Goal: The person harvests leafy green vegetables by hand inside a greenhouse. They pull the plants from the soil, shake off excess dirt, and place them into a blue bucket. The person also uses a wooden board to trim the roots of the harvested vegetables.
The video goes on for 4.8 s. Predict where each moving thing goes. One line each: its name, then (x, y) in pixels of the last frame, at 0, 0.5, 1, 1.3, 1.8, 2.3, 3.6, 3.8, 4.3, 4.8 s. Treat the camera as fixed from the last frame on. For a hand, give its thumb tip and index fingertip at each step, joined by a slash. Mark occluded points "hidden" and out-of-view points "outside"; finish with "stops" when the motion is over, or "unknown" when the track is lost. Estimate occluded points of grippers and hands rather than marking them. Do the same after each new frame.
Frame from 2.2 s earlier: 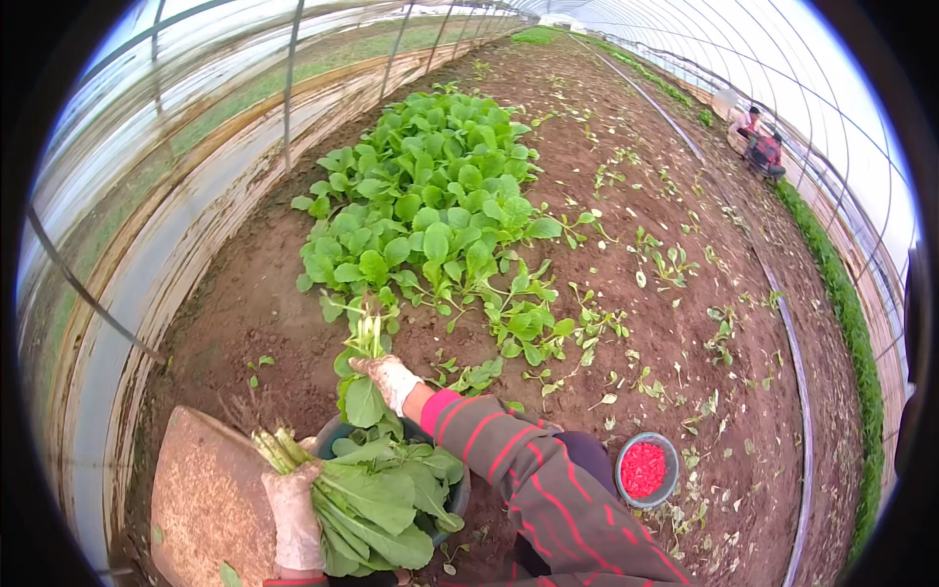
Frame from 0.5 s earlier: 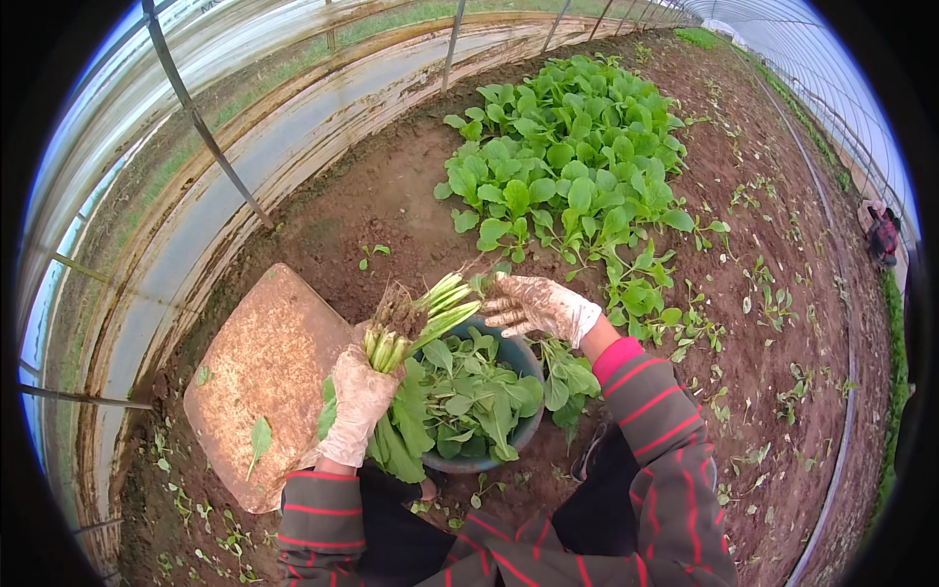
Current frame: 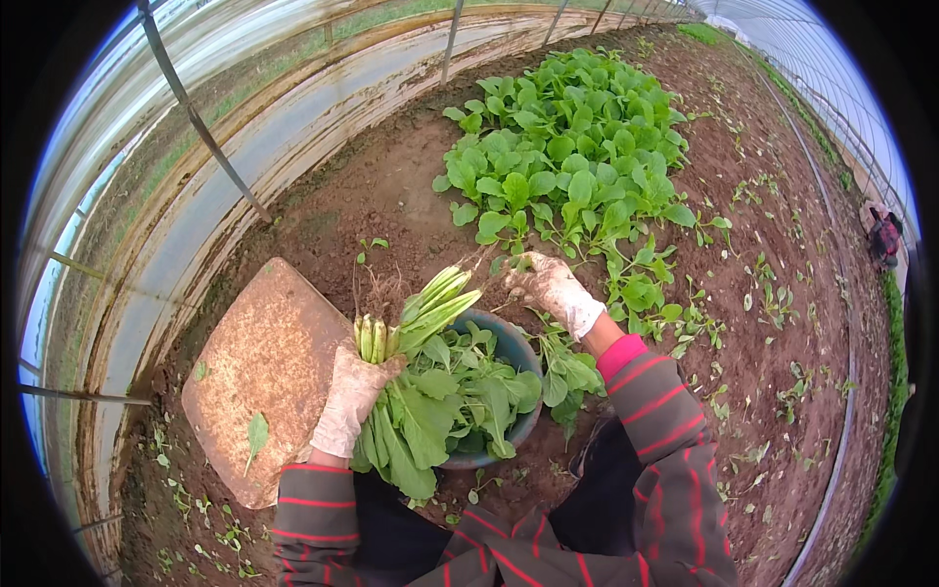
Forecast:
large bunch of leafy greens with roots: (393, 399) (409, 400) (397, 394) (382, 368) (387, 366) (418, 383) (440, 373) (446, 385) (423, 387) (418, 391)
handful of leafy greens: (431, 314) (443, 346) (443, 315) (461, 315) (477, 305) (452, 301) hidden hidden hidden hidden
handful of leafy greens: (565, 370) (565, 370) (565, 370) (565, 370) (565, 370) (565, 370) (565, 370) (565, 370) (565, 370) (559, 323)
left hand: (403, 362)/(386, 340) (425, 369)/(406, 329) (405, 357)/(388, 319) (412, 362)/(405, 322) (414, 370)/(418, 327) (426, 352)/(407, 320) (433, 319)/(423, 308) (450, 332)/(441, 319) (423, 338)/(411, 328) (411, 359)/(388, 338)
right hand: (510, 266)/(506, 265) (465, 318)/(453, 305) (498, 336)/(498, 292) (506, 267)/(485, 270) (524, 262)/(520, 256) (487, 291)/(475, 276) (473, 282)/(442, 297) (442, 388)/(447, 342) (559, 357)/(582, 340) (561, 386)/(579, 358)

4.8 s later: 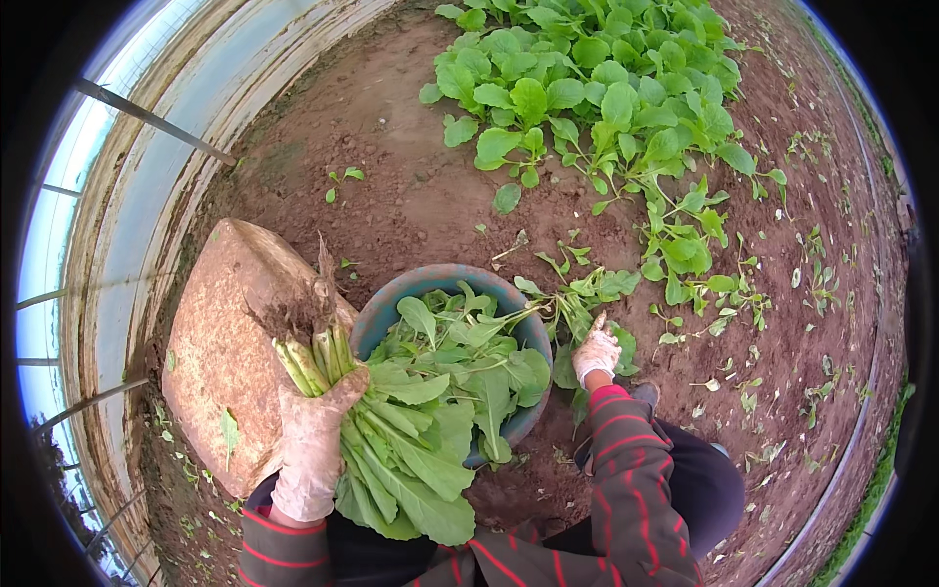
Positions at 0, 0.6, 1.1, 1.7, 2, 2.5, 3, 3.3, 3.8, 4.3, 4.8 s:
large bunch of leafy greens with roots: (374, 426) (365, 449) (389, 435) (434, 453) (408, 430) (324, 416) (307, 416) (308, 406) (411, 444) (414, 416) (404, 435)
handful of leafy greens: (587, 323) (541, 289) outside hidden hidden outside (260, 586) (259, 562) hidden hidden hidden
left hand: (361, 383)/(334, 345) (351, 388)/(339, 363) (384, 381)/(367, 343) (451, 405)/(444, 347) (422, 388)/(401, 332) (367, 415)/(360, 362) (345, 418)/(330, 375) (359, 404)/(329, 358) (430, 391)/(416, 337) (435, 351)/(395, 294) (408, 360)/(385, 306)
right hand: (580, 351)/(605, 318) (594, 231)/(592, 227) (543, 299)/(533, 296) (453, 320)/(421, 294) (426, 300)/(401, 270) (511, 216)/(501, 209) (536, 247)/(549, 245) (480, 336)/(475, 281) (548, 175)/(517, 166) (416, 308)/(414, 258) (378, 387)/(357, 335)

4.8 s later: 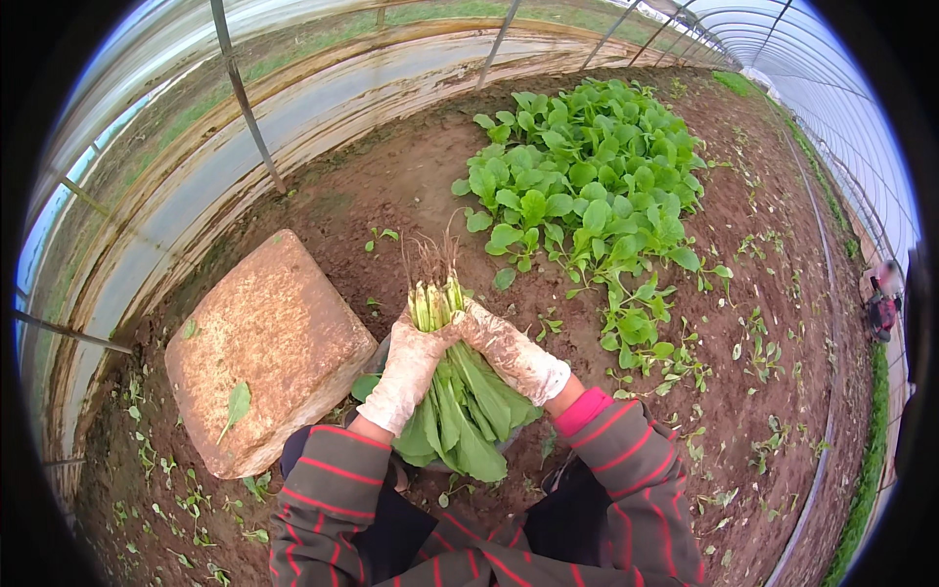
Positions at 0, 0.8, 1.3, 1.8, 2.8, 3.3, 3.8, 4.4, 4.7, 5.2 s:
large bunch of leafy greens with roots: (452, 374) (427, 363) (325, 336) (342, 341) (357, 345) (348, 354) (349, 356) (355, 347) (348, 335) (318, 345)
small leafy seedling: hidden hidden (448, 301) (448, 301) (448, 301) (448, 301) (448, 301) (448, 301) (448, 301) (469, 273)
small plant with pale stems: hidden hidden hidden (529, 388) (512, 361) (544, 310) hidden hidden hidden hidden
left hand: (467, 323)/(451, 297) (418, 306)/(415, 292) (306, 281)/(293, 276) (327, 297)/(307, 283) (344, 306)/(320, 288) (333, 313)/(306, 295) (333, 319)/(302, 300) (342, 320)/(307, 303) (334, 311)/(304, 300) (299, 308)/(275, 295)
right hand: (463, 318)/(440, 303) (481, 293)/(455, 288) (517, 382)/(518, 385) (549, 380)/(552, 349) (523, 361)/(520, 360) (539, 328)/(535, 326) (532, 365)/(520, 356) (481, 330)/(472, 322) (459, 309)/(458, 289) (478, 274)/(475, 276)

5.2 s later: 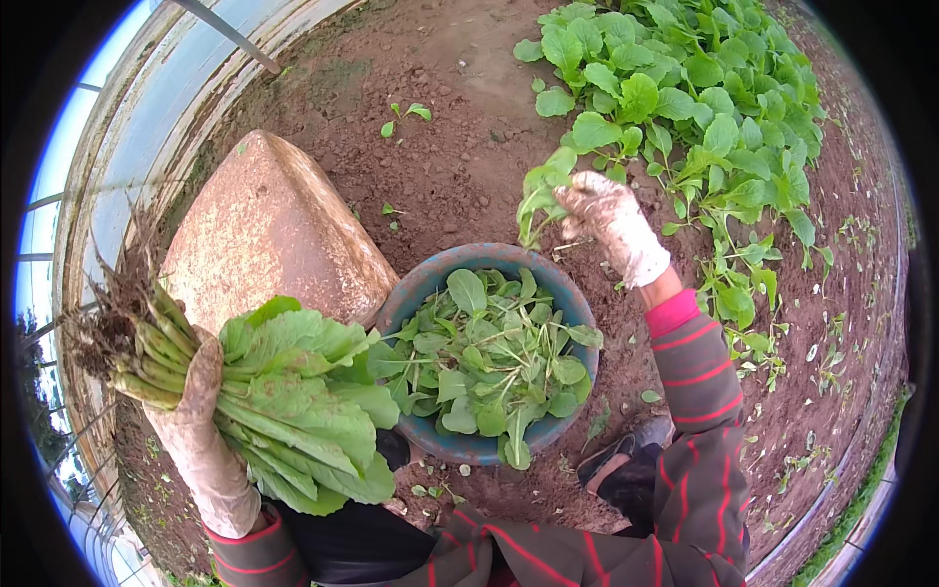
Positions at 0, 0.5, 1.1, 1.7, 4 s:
large bunch of leafy greens with roots: (257, 396) (260, 438) (277, 435) (303, 428) (203, 462)
blue bucket of leaves: (486, 354) (486, 354) (486, 354) (486, 354) (648, 280)
left hand: (206, 351)/(178, 315) (211, 377)/(191, 350) (236, 362)/(200, 335) (289, 366)/(250, 309) (162, 428)/(159, 419)
right hand: (558, 201)/(551, 200) (588, 330)/(595, 313) (516, 309)/(529, 297) (609, 335)/(591, 312) (623, 341)/(611, 334)

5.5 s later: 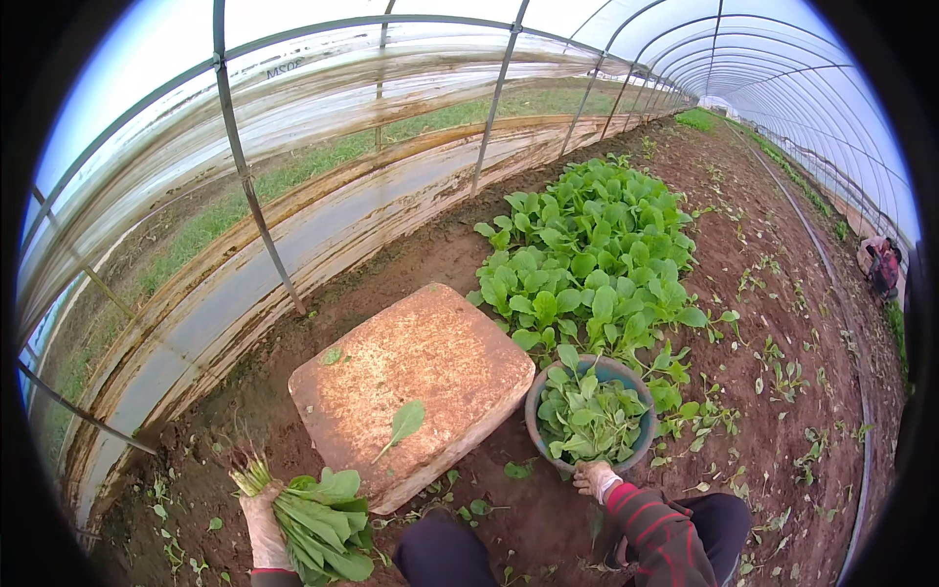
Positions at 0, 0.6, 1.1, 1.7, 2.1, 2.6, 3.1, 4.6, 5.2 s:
large bunch of leafy greens with roots: (308, 517) (447, 473) (458, 421) (541, 341) (558, 339) (583, 355) (579, 382) (562, 358) (575, 351)
handful of leafy greens: hidden hidden hidden hidden hidden hidden hidden (638, 353) (645, 375)
left hand: (279, 486)/(272, 475) (392, 440)/(399, 430) (439, 393)/(415, 376) (527, 318)/(523, 317) (545, 301)/(539, 299) (569, 307)/(564, 305) (564, 346)/(553, 341) (554, 351)/(534, 343) (568, 343)/(554, 338)
right hand: (579, 469)/(576, 474) (562, 516)/(562, 517) (577, 450)/(580, 450) (575, 472)/(577, 473) (586, 496)/(583, 501) (602, 488)/(599, 488) (661, 389)/(664, 383) (614, 367)/(613, 359) (621, 377)/(620, 379)

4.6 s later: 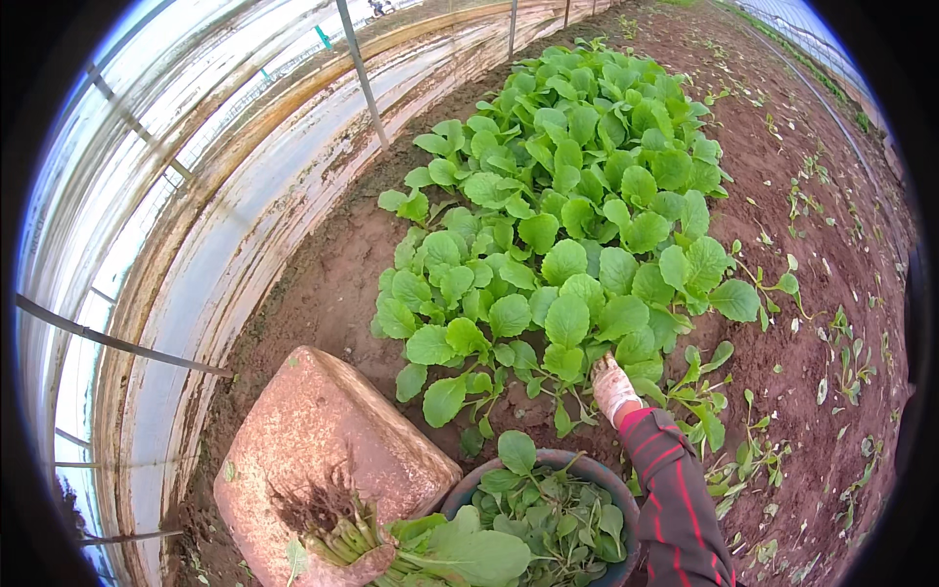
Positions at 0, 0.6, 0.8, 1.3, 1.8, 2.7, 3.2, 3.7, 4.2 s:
large bunch of leafy greens with roots: (411, 550) (426, 548) (422, 560) outside outside outside outside outside outside
handful of leafy greens: (634, 357) (644, 396) (660, 398) (669, 426) (660, 452) (652, 502) (620, 526) (603, 565) (552, 572)
left hand: (382, 557)/(363, 523) (401, 549)/(390, 520) (402, 555)/(382, 524) outside/(417, 565) outside/(482, 576) outside outside/(578, 581) outside/(551, 572) outside/(490, 566)
right hand: (597, 385)/(596, 368) (607, 400)/(608, 399) (618, 396)/(620, 396) (650, 428)/(650, 424) (672, 435)/(662, 421) (661, 493)/(641, 466) (630, 509)/(596, 496) (669, 500)/(646, 476) (779, 424)/(750, 429)

